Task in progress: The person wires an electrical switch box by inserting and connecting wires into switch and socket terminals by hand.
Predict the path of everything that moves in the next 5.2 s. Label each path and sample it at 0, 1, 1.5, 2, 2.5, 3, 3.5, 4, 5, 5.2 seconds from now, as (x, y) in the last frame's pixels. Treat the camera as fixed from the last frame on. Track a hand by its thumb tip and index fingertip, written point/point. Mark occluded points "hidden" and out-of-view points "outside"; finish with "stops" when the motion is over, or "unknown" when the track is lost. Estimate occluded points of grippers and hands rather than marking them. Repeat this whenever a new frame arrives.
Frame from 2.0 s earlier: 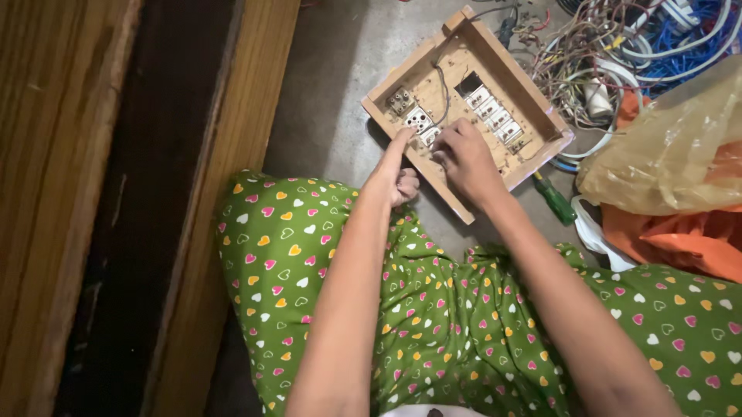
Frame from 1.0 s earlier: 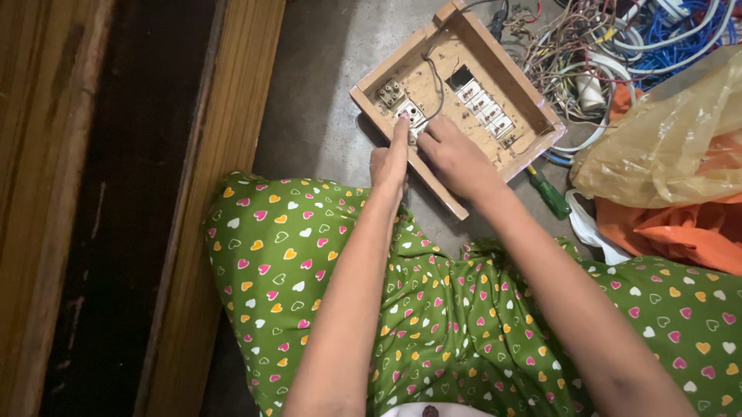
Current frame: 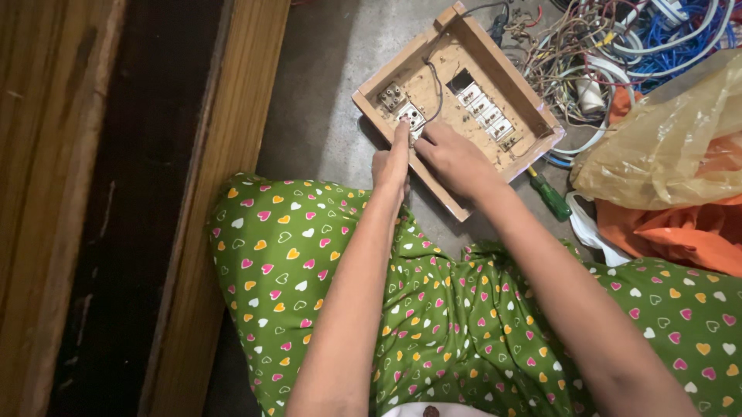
right hand: (428, 160)/(423, 149) (431, 158)/(419, 144) (438, 173)/(424, 152) (445, 179)/(425, 150) (447, 178)/(425, 153) (442, 182)/(424, 156) (443, 172)/(432, 156) (440, 175)/(424, 162) (446, 183)/(431, 161) (443, 186)/(423, 163)

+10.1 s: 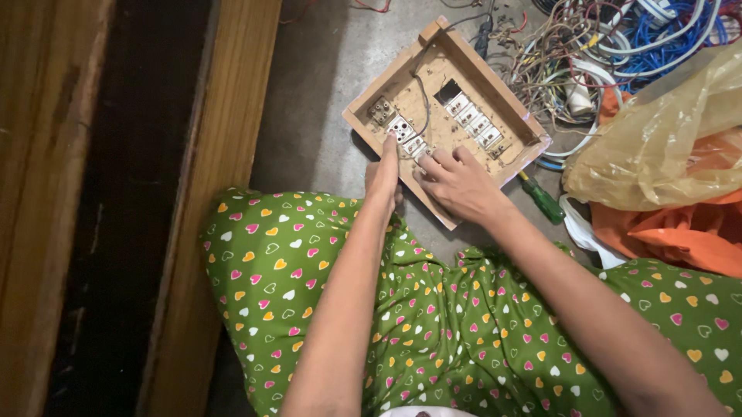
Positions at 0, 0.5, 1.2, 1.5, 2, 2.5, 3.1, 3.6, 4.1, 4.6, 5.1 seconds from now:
right hand: (429, 186)/(417, 170) (433, 184)/(418, 168) (436, 195)/(417, 171) (435, 187)/(419, 168) (437, 195)/(418, 173) (439, 195)/(416, 168) (436, 195)/(416, 165) (436, 195)/(418, 160) (438, 190)/(429, 161) stops

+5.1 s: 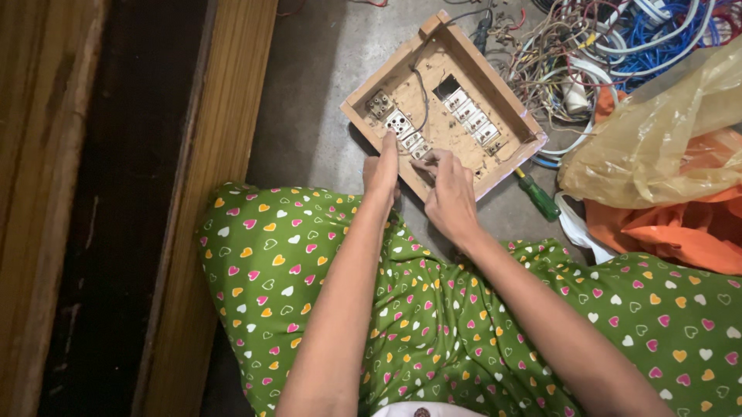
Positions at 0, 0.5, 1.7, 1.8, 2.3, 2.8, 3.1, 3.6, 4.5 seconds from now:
left hand: (390, 130)/(401, 160) (392, 128)/(404, 163) (367, 136)/(377, 157) (372, 152)/(373, 154) (401, 176)/(385, 166) (422, 186)/(408, 177) stops
right hand: (439, 187)/(430, 155) (440, 186)/(433, 155) (436, 173)/(426, 157) (428, 165)/(423, 150) (430, 162)/(429, 160) (436, 169)/(433, 162) (429, 165)/(430, 161) (427, 162)/(427, 158) (429, 169)/(424, 160)

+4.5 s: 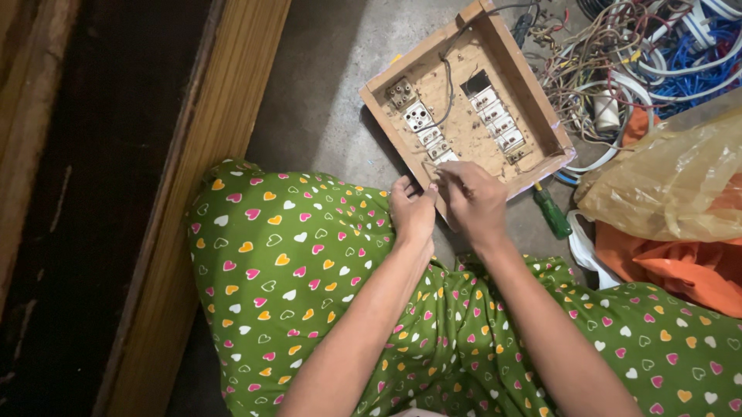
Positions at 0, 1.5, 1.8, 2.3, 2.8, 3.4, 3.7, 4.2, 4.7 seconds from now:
short thin wire piece: (434, 168) (436, 168) (436, 169) (437, 169) (439, 167) (444, 165) (444, 163) (449, 165) (515, 156)
left hand: (434, 187)/(415, 174) (432, 186)/(415, 175) (433, 186)/(414, 176) (431, 188)/(413, 176) (432, 186)/(413, 176) (433, 186)/(413, 175) (432, 186)/(413, 175) (436, 186)/(417, 177) (422, 150)/(420, 149)
right hand: (450, 176)/(447, 166) (451, 174)/(453, 170) (440, 184)/(451, 183) (443, 176)/(444, 169) (447, 169)/(447, 165) (450, 163)/(450, 157) (451, 162)/(450, 157) (459, 166)/(457, 158) (523, 162)/(521, 158)

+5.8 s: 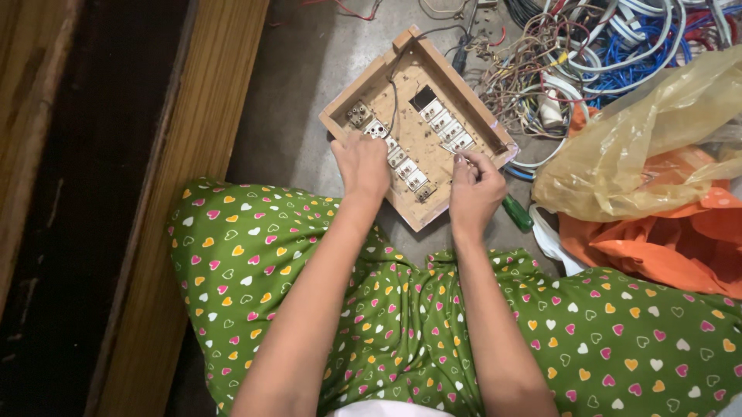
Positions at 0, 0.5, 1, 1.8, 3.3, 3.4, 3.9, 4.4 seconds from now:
short thin wire piece: (456, 153) (457, 154) (454, 157) (402, 186) (401, 182) stops
left hand: (373, 159)/(379, 160) (303, 128)/(300, 129) (308, 139)/(296, 129) (383, 165)/(380, 177) (380, 165)/(381, 179) (379, 165)/(381, 177) (379, 166)/(379, 181) (374, 172)/(380, 180)
right hand: (460, 158)/(460, 153) (463, 160)/(464, 154) (461, 164)/(462, 159) (405, 188)/(411, 188) stops

